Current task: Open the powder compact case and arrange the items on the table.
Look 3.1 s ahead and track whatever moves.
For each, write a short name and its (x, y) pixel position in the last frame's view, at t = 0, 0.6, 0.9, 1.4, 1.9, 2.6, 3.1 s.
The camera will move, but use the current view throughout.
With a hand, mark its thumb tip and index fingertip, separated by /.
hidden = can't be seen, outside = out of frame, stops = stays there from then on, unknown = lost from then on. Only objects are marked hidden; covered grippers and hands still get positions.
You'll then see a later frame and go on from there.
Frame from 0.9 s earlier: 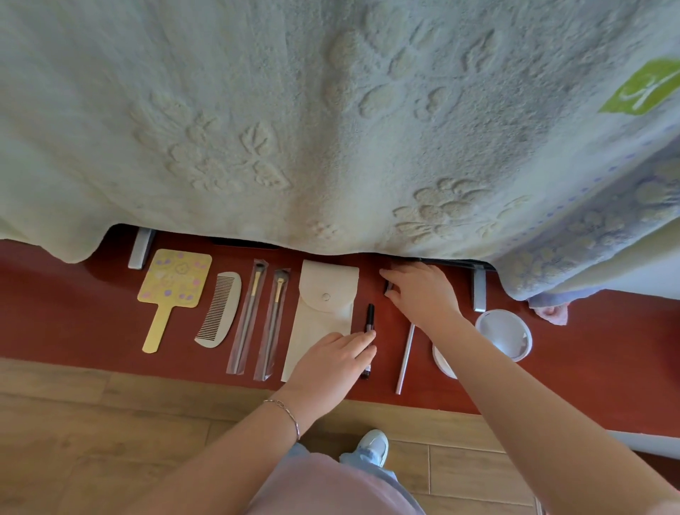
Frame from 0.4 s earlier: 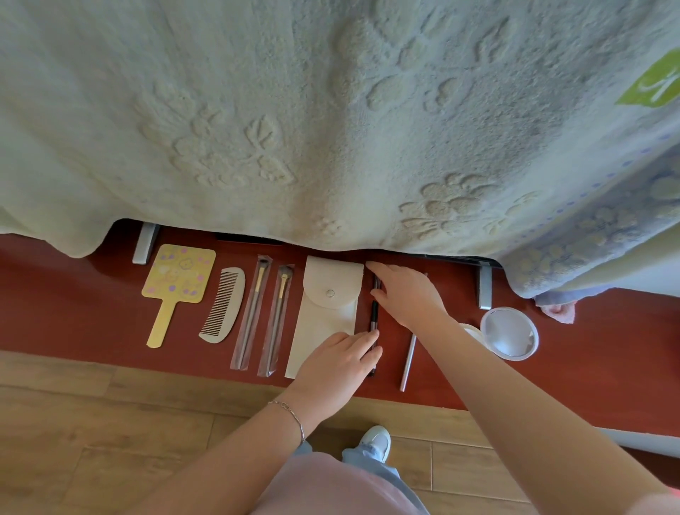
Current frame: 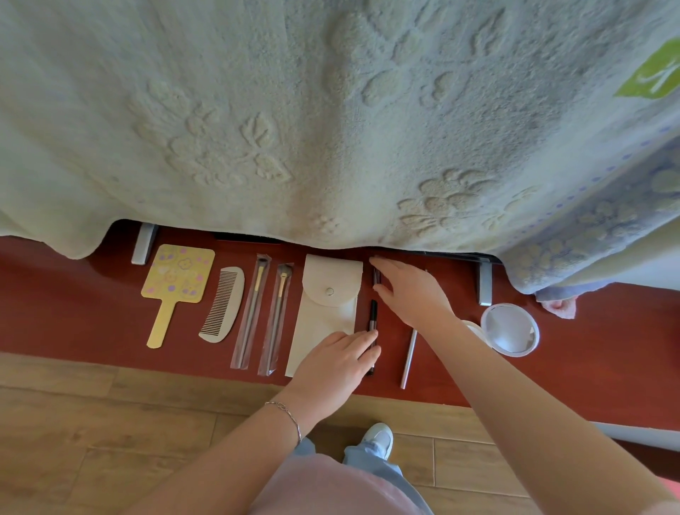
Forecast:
thin silver makeup pencil: (410, 349) (410, 342) (405, 350) (404, 346) (404, 346) (402, 336) (403, 318)
small silver pencil cap: hidden (424, 279) (424, 279) (424, 279) (414, 271) (406, 271) (406, 274)
left hand: (358, 386)/(377, 358) (368, 383)/(387, 360) (368, 383)/(380, 362) (379, 377)/(387, 354) (394, 419)/(411, 384) (399, 394)/(410, 369) (446, 393)/(444, 338)
right hand: (377, 281)/(371, 253) (411, 315)/(421, 317) (402, 324)/(411, 323) (418, 298)/(431, 304) (410, 268)/(420, 277) (399, 263)/(414, 278) (530, 319)/(525, 313)

